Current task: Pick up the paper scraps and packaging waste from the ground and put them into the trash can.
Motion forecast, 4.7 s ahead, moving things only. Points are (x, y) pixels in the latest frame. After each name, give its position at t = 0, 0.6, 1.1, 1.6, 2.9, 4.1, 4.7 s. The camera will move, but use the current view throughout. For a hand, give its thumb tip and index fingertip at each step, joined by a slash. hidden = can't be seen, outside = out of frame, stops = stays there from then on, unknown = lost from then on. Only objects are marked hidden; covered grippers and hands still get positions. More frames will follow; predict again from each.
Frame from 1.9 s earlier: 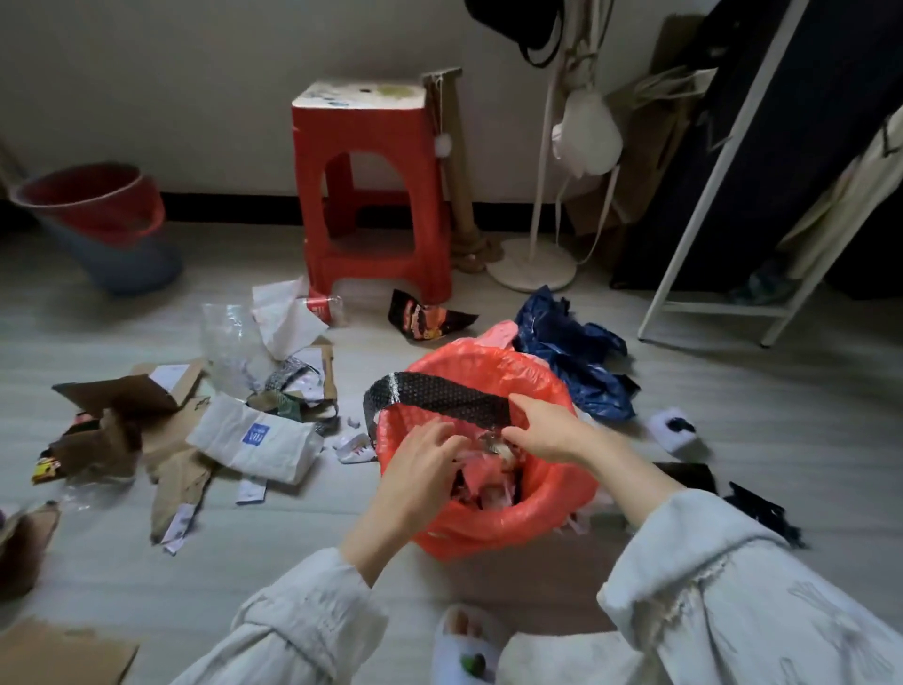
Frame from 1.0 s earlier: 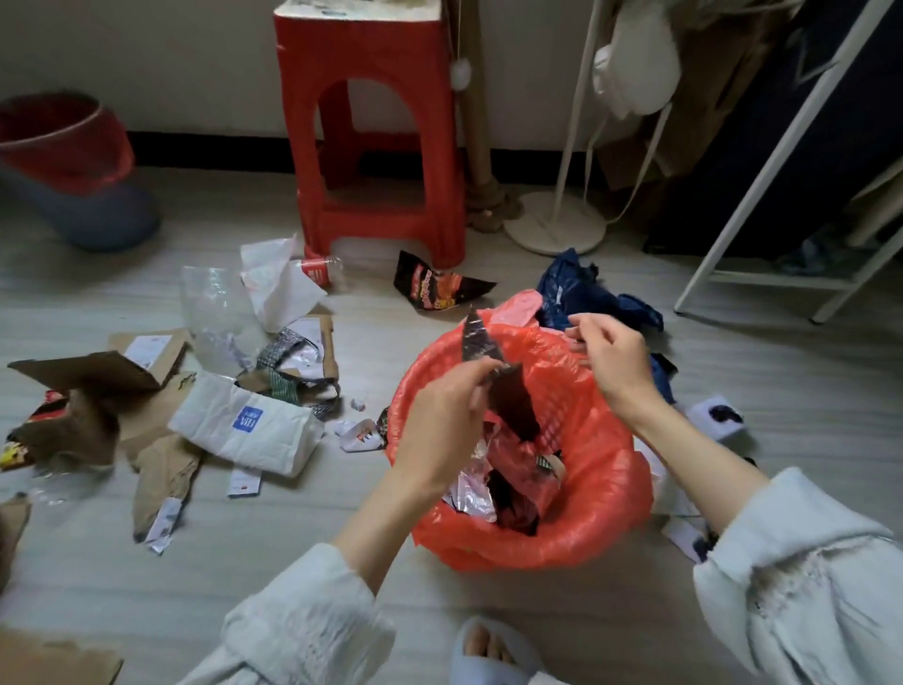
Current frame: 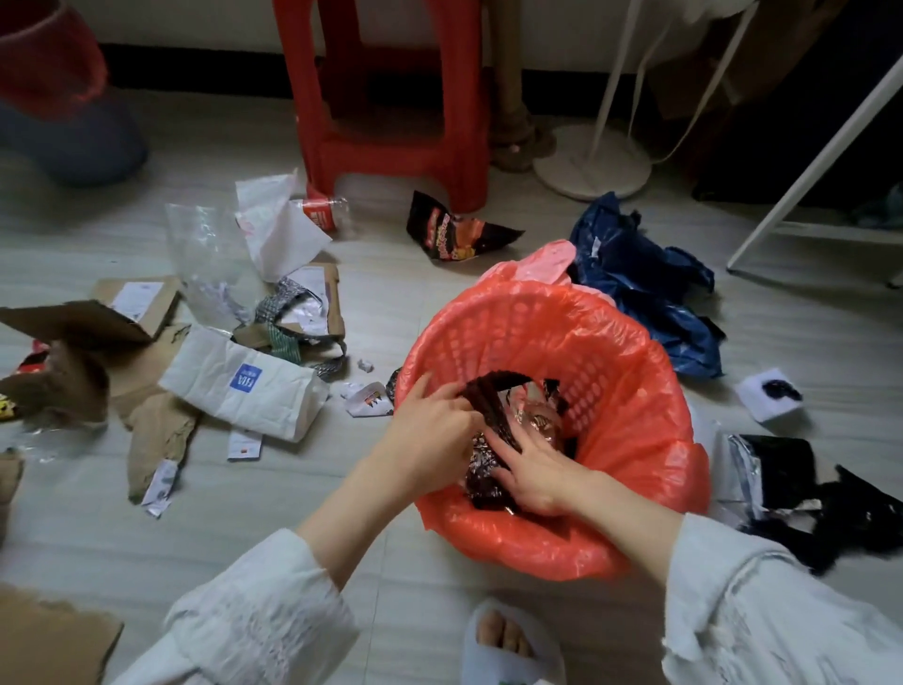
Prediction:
black bubble wrap strip: (490, 431) (483, 451) (468, 417) stops
narrow white label scrap: (159, 487) (159, 487) (159, 487) (159, 487) (195, 490) (251, 468) (260, 485)
small white printed card: (244, 443) (244, 443) (244, 443) (244, 443) (244, 443) (244, 443) (260, 488)
torn white paper scrap: (367, 401) (367, 401) (367, 401) hidden (409, 401) (362, 409) (348, 401)
left hand: (461, 437)/(479, 425) (456, 429)/(462, 410) (300, 442)/(320, 383) (100, 457)/(119, 434) (241, 484)/(249, 435) (255, 460)/(248, 463) (260, 476)/(251, 471)
right hand: (489, 462)/(484, 418) (478, 464)/(476, 432) (386, 409)/(393, 389) (259, 413)/(273, 368) (402, 404)/(423, 389) (343, 397)/(373, 400) (340, 391)/(355, 385)

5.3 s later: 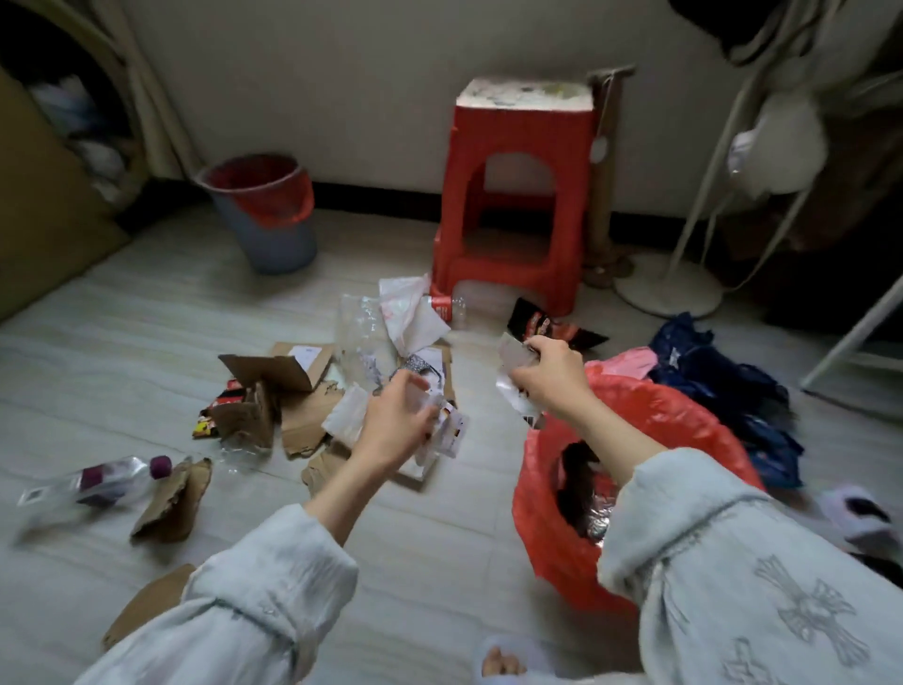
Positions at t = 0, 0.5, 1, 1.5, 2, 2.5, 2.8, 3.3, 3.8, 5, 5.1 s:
small white printed card: (449, 431) (632, 509) hidden hidden hidden hidden hidden hidden hidden hidden hidden
white paper bag with blue logo: (360, 421) (360, 421) (360, 421) (381, 421) (390, 461) (409, 486) (409, 500) (366, 499) (391, 522) (361, 536) (358, 533)
long black bubble wrap piece: (443, 416) (443, 416) (443, 416) (443, 416) (443, 416) (443, 416) (443, 416) (404, 471) (405, 454) (379, 463) (377, 460)
left hand: (437, 400)/(429, 384) (602, 439)/(574, 420) (419, 407)/(420, 393) (362, 449)/(363, 408) (364, 443)/(361, 423) (408, 486)/(401, 502) (404, 496)/(380, 461) (374, 489)/(354, 472) (399, 518)/(399, 484) (369, 522)/(358, 508) (365, 517)/(357, 508)
right hand: (520, 366)/(514, 365) (662, 407)/(671, 397) (464, 410)/(470, 400) (404, 461)/(398, 425) (411, 470)/(407, 462) (438, 470)/(432, 480) (442, 456)/(451, 435) (449, 472)/(450, 474) (424, 460)/(415, 457) (396, 467)/(389, 468) (394, 464)/(389, 465)

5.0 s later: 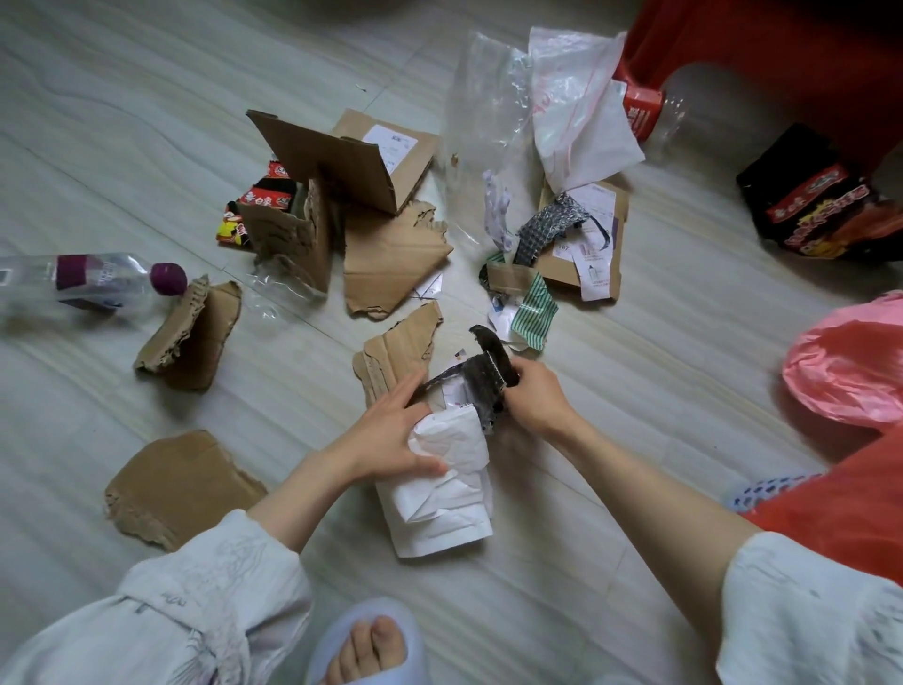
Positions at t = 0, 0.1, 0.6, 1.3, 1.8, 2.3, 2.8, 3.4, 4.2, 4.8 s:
white paper bag with blue logo: (437, 480) (435, 478) (468, 405) outside outside (875, 546) outside outside stops
long black bubble wrap piece: (483, 379) (481, 373) (610, 376) outside outside outside outside outside stops
white shipping label scrap: hidden hidden hidden hidden (476, 408) (476, 408) (476, 408) (476, 408) (453, 404) (501, 321)
bubble wrap scrap with green striped tape: (531, 268) (531, 268) (531, 268) (531, 268) (531, 268) (531, 268) (531, 268) (531, 268) (531, 268) (533, 247)
left hand: (453, 466)/(436, 427) (452, 466)/(434, 426) (475, 399)/(441, 349) outside outside (849, 629)/(847, 544) outside outside (411, 402)/(404, 338) (450, 344)/(457, 287)
right hand: (503, 387)/(491, 382) (501, 381)/(492, 378) (640, 347)/(625, 331) outside outside (865, 660)/(854, 559) outside outside (461, 407)/(445, 358) (497, 330)/(500, 318)

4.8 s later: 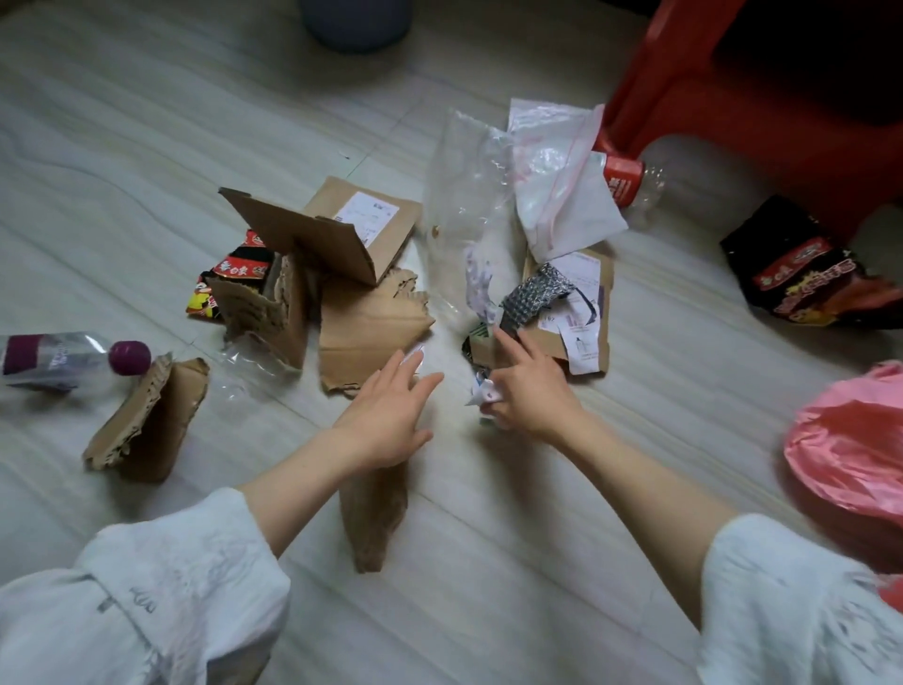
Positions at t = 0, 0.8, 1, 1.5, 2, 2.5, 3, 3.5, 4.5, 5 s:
basket trash can with red liner: (892, 593) (892, 593) (892, 593) (892, 593) (892, 593) (892, 593) (892, 593) (892, 593) (633, 509) (610, 481)
long torn cardboard piece: (374, 508) (374, 508) (374, 508) (379, 479) (371, 504) (386, 555) stops
white shipping label scrap: (487, 395) (570, 417) (557, 416) (568, 423) (538, 463) (751, 429) hidden hidden hidden hidden
bubble wrap scrap with green striped tape: (519, 318) (574, 399) (566, 400) (539, 425) (521, 467) (623, 365) outside (643, 609) stops
small white paper piece: (416, 363) (406, 361) (422, 367) (464, 397) (495, 441) (560, 429) hidden hidden hidden hidden
white paper scrap with blue mark: (506, 427) (506, 427) (506, 427) (503, 465) (523, 444) hidden hidden hidden hidden hidden
left hand: (432, 424)/(440, 361) (453, 398)/(439, 346) (449, 418)/(443, 381) (512, 450)/(466, 379) (467, 450)/(488, 431) (575, 416)/(603, 398) unknown
right hand: (483, 407)/(486, 391) (577, 427)/(578, 422) (569, 432)/(561, 393) (580, 426)/(569, 415) (559, 457)/(539, 444) (761, 441)/(740, 439) unknown

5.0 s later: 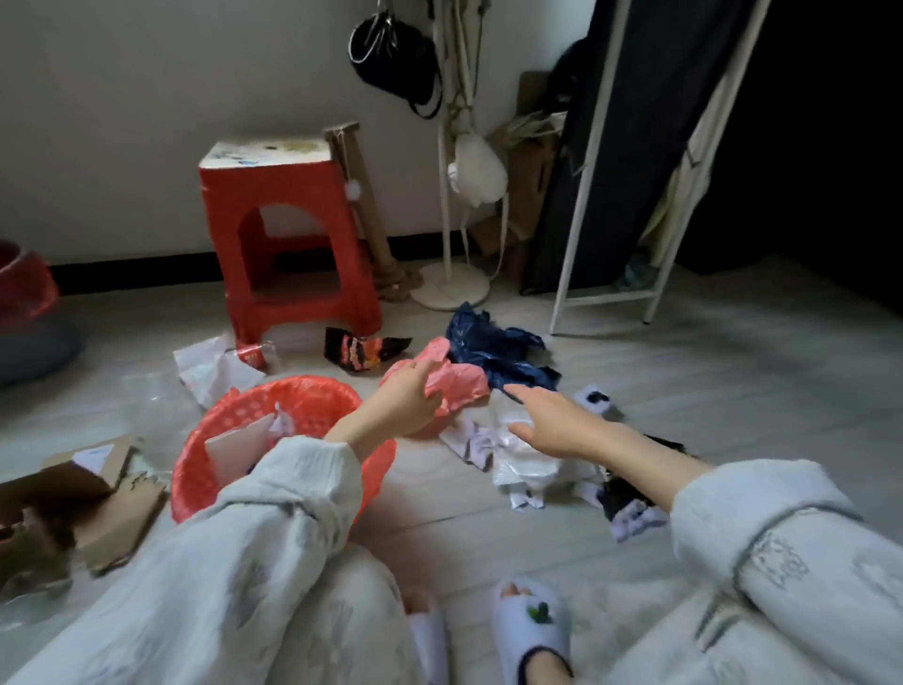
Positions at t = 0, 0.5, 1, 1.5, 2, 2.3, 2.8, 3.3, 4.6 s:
translucent white plastic bag: (522, 449) (522, 449) (527, 452) (508, 488) (512, 493) (499, 481) (489, 471) (462, 389) (310, 406)
left hand: (438, 390)/(438, 359) (506, 437)/(512, 431) (492, 465)/(491, 437) (489, 463)/(494, 457) (530, 466)/(525, 470) (494, 463)/(505, 460) (486, 452)/(492, 448) (452, 396)/(459, 350) (293, 417)/(290, 404)
right hand: (509, 423)/(503, 382) (575, 435)/(566, 408) (561, 468)/(552, 467) (513, 480)/(513, 451) (532, 475)/(543, 464) (518, 482)/(511, 462) (508, 465)/(509, 436) (469, 379)/(460, 385) (356, 437)/(357, 395)

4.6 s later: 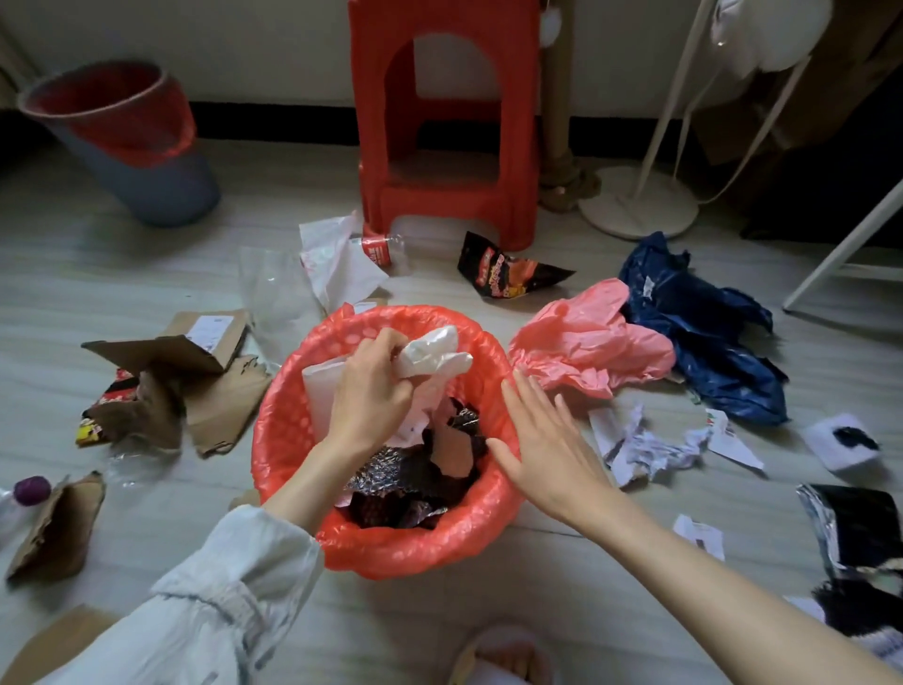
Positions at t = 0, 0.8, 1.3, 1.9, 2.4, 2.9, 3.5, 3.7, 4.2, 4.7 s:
translucent white plastic bag: (430, 353) (427, 425) (428, 421) hidden hidden hidden hidden hidden hidden hidden
notched white paper scrap: (698, 537) (698, 537) (698, 537) (698, 537) (709, 547) (720, 556) (705, 569) (711, 532) (759, 563) (742, 505)
black and silver foil pouch: (851, 527) (851, 527) (851, 527) (851, 527) (851, 527) (851, 527) (851, 527) (851, 527) (768, 572) (736, 536)
crumpled black bubble wrap: (864, 607) (864, 607) (864, 607) (864, 607) (893, 581) (821, 603) (812, 607) (814, 592) (790, 600) (775, 573)
crumpled white paper wad: (882, 645) (882, 645) (882, 645) (882, 645) (882, 645) (873, 637) (862, 628) (858, 625) (848, 682) (864, 675)
left hand: (408, 372)/(407, 355) (411, 443)/(424, 421) (410, 438)/(423, 426) (701, 410)/(723, 380) (772, 563)/(786, 542) (683, 576)/(707, 552) (688, 555)/(672, 535) (701, 524)/(683, 530) (738, 548)/(740, 534) (723, 505)/(724, 489)
right hand: (490, 431)/(502, 365) (500, 427)/(503, 369) (500, 429)/(502, 373) (766, 480)/(747, 444) (855, 615)/(890, 580) (819, 642)/(789, 613) (815, 681)/(774, 639) (856, 653)/(821, 608) (860, 628)/(830, 601) (872, 599)/(841, 581)

